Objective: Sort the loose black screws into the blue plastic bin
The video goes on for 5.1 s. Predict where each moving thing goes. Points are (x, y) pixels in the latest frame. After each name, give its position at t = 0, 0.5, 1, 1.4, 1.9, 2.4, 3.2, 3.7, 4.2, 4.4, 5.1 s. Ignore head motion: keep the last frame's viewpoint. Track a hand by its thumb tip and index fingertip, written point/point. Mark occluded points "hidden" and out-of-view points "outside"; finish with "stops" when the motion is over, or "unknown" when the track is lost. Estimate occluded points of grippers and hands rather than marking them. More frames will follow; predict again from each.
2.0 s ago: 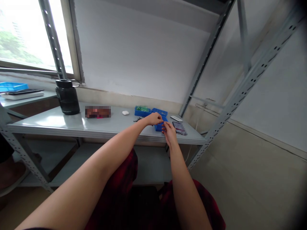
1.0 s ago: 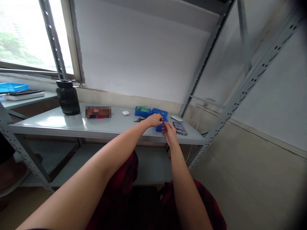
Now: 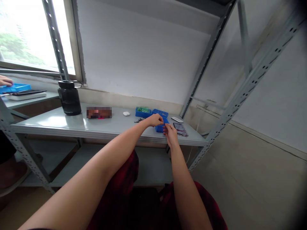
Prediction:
small bunch of black screws: hidden hidden hidden hidden hidden hidden hidden hidden hidden (157, 117) (165, 123)
left hand: (162, 123)/(163, 126) (164, 123)/(166, 121) (162, 120)/(164, 120) (161, 126)/(164, 121) (162, 126)/(161, 127) (161, 125)/(160, 127) (160, 120)/(157, 121) (148, 128)/(148, 127) unknown

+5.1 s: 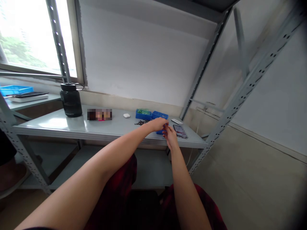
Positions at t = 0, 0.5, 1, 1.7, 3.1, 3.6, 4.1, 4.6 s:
left hand: (162, 126)/(167, 127) (162, 126)/(167, 127) (163, 125)/(166, 124) (166, 124)/(166, 125) (161, 130)/(163, 131) (163, 130)/(163, 129) (166, 131)/(164, 132) (164, 128)/(164, 129)
right hand: (164, 125)/(164, 126) (164, 126)/(164, 127) (164, 126)/(164, 128) (166, 125)/(165, 127) (160, 134)/(160, 129) (164, 131)/(163, 128) stops

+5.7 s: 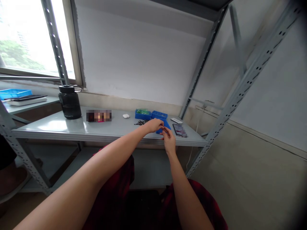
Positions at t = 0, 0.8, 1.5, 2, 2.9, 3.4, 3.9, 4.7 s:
small bunch of black screws: hidden hidden (150, 126) (150, 126) (155, 125) (162, 125) stops
left hand: (163, 127)/(163, 129) (145, 127)/(144, 127) unknown

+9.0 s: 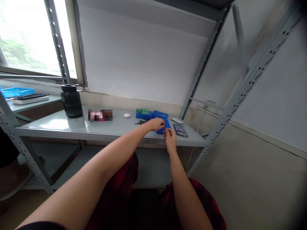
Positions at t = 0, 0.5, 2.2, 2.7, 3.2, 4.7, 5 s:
small bunch of black screws: hidden hidden hidden (142, 123) (143, 123) (166, 124) (166, 124)

